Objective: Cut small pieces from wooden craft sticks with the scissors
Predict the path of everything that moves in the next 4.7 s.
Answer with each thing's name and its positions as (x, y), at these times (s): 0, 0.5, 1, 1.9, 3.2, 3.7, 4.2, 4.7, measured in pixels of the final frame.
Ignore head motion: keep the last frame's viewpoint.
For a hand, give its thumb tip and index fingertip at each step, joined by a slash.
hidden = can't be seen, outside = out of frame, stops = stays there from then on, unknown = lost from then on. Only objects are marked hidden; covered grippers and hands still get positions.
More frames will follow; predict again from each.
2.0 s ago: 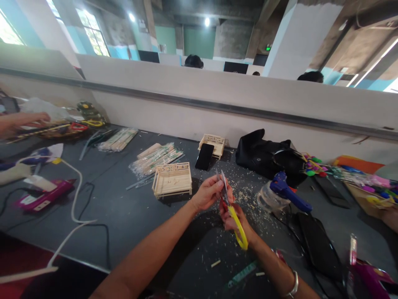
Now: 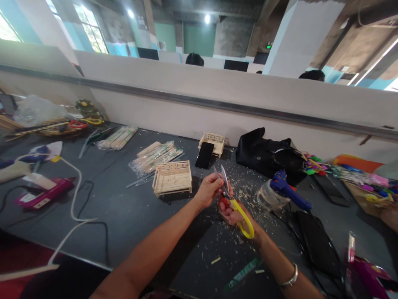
scissors with red and yellow handles: (229, 198) (227, 197) (239, 195) (232, 196) stops
small wooden craft stick piece: (220, 177) (219, 178) (217, 178) (215, 185) (213, 182) stops
left hand: (224, 180)/(223, 182) (222, 178)/(224, 184) (220, 176)/(220, 179) (214, 180)/(216, 186) (216, 184)/(214, 181) (219, 188)/(217, 184) (218, 187)/(214, 187) (218, 186)/(213, 187)
right hand: (225, 208)/(224, 207) (224, 215)/(223, 209) (228, 208)/(230, 205) (229, 207)/(229, 203) (232, 206)/(230, 197) (234, 207)/(232, 196) (232, 208)/(231, 198) (231, 209)/(230, 200)

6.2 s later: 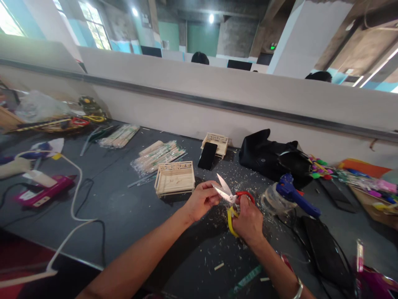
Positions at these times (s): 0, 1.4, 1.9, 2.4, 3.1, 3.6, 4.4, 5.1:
small wooden craft stick piece: (217, 187) (215, 185) (217, 185) (217, 186) (216, 186) (188, 173) (178, 164) (221, 195)
left hand: (222, 190)/(219, 191) (222, 191)/(217, 192) (221, 185)/(217, 190) (222, 189)/(217, 191) (221, 188)/(216, 192) (191, 174)/(190, 179) (180, 171)/(185, 169) (217, 196)/(221, 192)

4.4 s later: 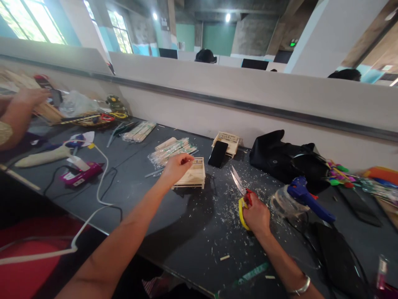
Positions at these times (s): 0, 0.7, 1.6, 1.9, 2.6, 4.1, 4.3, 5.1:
small wooden craft stick piece: (191, 159) (229, 192) (226, 183) (225, 180) (226, 184) stops
left hand: (192, 165)/(196, 164) (226, 193)/(230, 189) (229, 181)/(226, 181) (229, 182)/(226, 182) (232, 187)/(229, 185) (232, 186)/(229, 186) stops

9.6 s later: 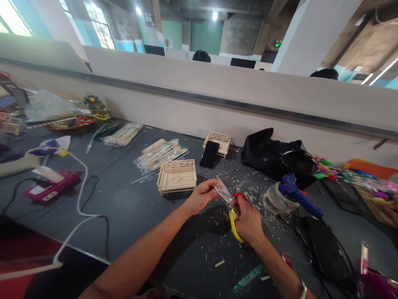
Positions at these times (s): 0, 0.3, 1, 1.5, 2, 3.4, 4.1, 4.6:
scissors with red and yellow handles: (232, 202) (232, 201) (232, 201) (240, 197) (238, 198) (236, 195) stops
miniature wooden craft stick bench: (177, 177) (177, 177) (177, 177) (177, 177) (177, 177) (169, 175) (178, 180) (178, 180)
left hand: (222, 190)/(219, 194) (222, 190)/(218, 193) (223, 189)/(218, 193) (222, 185)/(220, 187) (223, 186)/(219, 187) (154, 167)/(154, 167) (182, 178)/(186, 182) (195, 172)/(197, 175)
right hand: (235, 216)/(234, 209) (236, 215)/(233, 208) (235, 213)/(234, 210) (239, 207)/(239, 203) stops

